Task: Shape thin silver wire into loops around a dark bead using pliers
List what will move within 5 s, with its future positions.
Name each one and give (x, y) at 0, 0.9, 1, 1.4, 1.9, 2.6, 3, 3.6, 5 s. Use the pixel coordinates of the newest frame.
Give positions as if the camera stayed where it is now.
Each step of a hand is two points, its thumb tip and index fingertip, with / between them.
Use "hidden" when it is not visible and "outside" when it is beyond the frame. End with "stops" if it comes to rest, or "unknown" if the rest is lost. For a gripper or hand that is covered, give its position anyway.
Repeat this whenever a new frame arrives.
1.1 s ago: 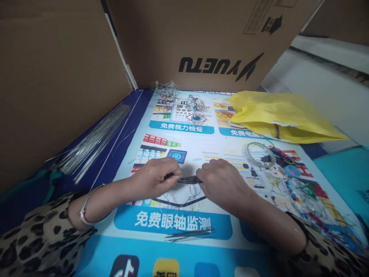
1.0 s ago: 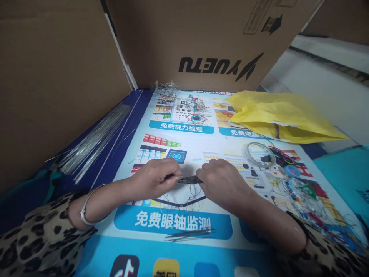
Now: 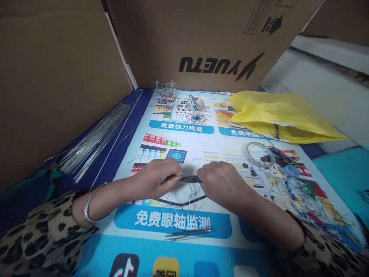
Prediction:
yellow-handled needle-nose pliers: (197, 179) (206, 173) (205, 166) (199, 170) (197, 170) (203, 163) (197, 171) (193, 176) (193, 178)
looped silver wire piece: (182, 192) (180, 189) (179, 189) (179, 188) (178, 186) (178, 187) (177, 187) (176, 187) (178, 190)
left hand: (177, 175)/(179, 181) (175, 170)/(175, 175) (177, 169)/(177, 174) (178, 169)/(177, 173) (175, 167)/(177, 171) (176, 169)/(179, 169) (175, 167)/(175, 170) (174, 167)/(173, 170) (175, 170)/(176, 175)
right hand: (205, 177)/(206, 183) (204, 178)/(208, 174) (204, 170)/(210, 169) (202, 168)/(205, 168) (206, 186)/(202, 174) (202, 168)/(205, 165) (200, 177)/(199, 173) (198, 181)/(197, 178) (195, 184)/(198, 180)

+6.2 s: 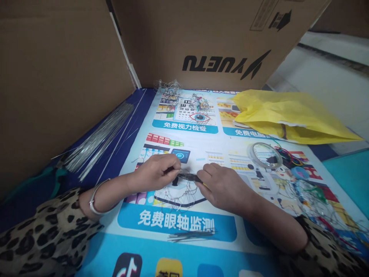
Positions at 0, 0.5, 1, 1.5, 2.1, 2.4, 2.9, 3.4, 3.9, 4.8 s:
yellow-handled needle-nose pliers: (195, 178) (196, 177) (196, 175) (199, 169) (199, 169) (201, 169) (201, 168) (203, 167) (203, 169) (210, 162)
looped silver wire piece: (179, 189) (179, 189) (177, 180) (178, 177) (181, 179) (181, 180) (181, 179) (183, 178) (186, 184) (187, 183)
left hand: (176, 169)/(176, 173) (178, 168)/(176, 172) (174, 153)/(173, 156) (175, 153)/(174, 159) (177, 158)/(175, 163) (176, 158)/(174, 163) (175, 157)/(173, 164) (174, 161)/(175, 159) (187, 165)/(192, 165) (175, 161)/(176, 163)
right hand: (198, 183)/(200, 181) (198, 183)/(201, 181) (199, 180)/(202, 179) (201, 174)/(205, 174) (202, 174)/(205, 174) (202, 174)/(205, 173) (203, 173)/(205, 172) (203, 172)/(204, 170) (203, 173)/(204, 172) (209, 169)/(209, 159)

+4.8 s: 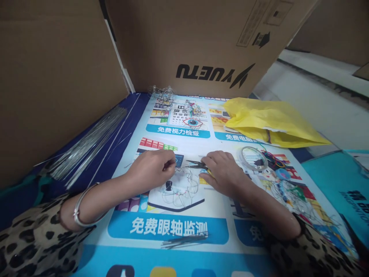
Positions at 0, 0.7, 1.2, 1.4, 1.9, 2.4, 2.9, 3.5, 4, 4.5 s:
looped silver wire piece: (180, 187) (182, 190) (183, 191) (183, 191) (184, 192) (184, 191) (185, 191) (185, 192) (184, 193) (184, 195)
left hand: (169, 165)/(170, 168) (175, 171)/(175, 174) (179, 174)/(179, 177) (179, 174)/(179, 178) (179, 174)/(179, 178) (178, 174)/(178, 177) (178, 175)/(178, 178) (179, 175)/(178, 178) (180, 174)/(180, 177) (182, 176)/(181, 180)
right hand: (202, 173)/(202, 163) (192, 181)/(189, 179) (192, 178)/(188, 182) (193, 178)/(189, 180) (194, 178)/(189, 181) (194, 178)/(191, 177) (194, 177)/(190, 178) (194, 177)/(192, 182) (193, 179)/(189, 182) (192, 179)/(190, 184)

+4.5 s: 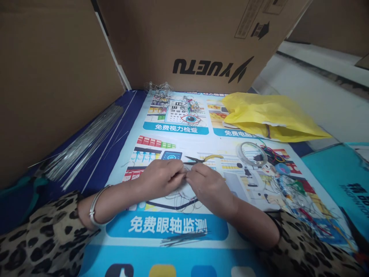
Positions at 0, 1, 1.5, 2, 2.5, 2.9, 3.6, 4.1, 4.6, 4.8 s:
yellow-handled needle-nose pliers: (200, 162) (206, 162) (210, 160) (198, 173) stops
looped silver wire piece: (183, 193) (183, 185) (182, 185) (183, 188) stops
left hand: (180, 173)/(179, 178) (176, 168)/(177, 168) (175, 166)/(176, 168) (176, 168)/(177, 170) (177, 169)/(177, 170) stops
right hand: (191, 176)/(188, 182) (208, 167)/(210, 165) (212, 165)/(208, 161) (205, 176)/(200, 172) (204, 176)/(199, 170) (203, 176)/(198, 171) (203, 176)/(198, 171) (203, 178)/(198, 173) stops

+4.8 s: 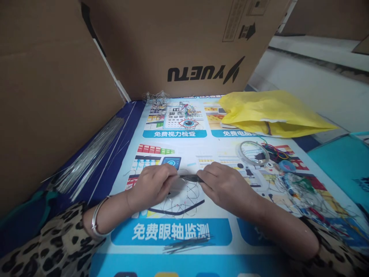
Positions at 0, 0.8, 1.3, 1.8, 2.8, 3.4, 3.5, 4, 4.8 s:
looped silver wire piece: (182, 195) (179, 193) (179, 191) (177, 194) (175, 195) stops
right hand: (202, 180)/(198, 178) (203, 179)/(200, 177) (201, 179)/(198, 176) (201, 181)/(198, 178) (198, 185)/(197, 184) (196, 186)/(196, 187) stops

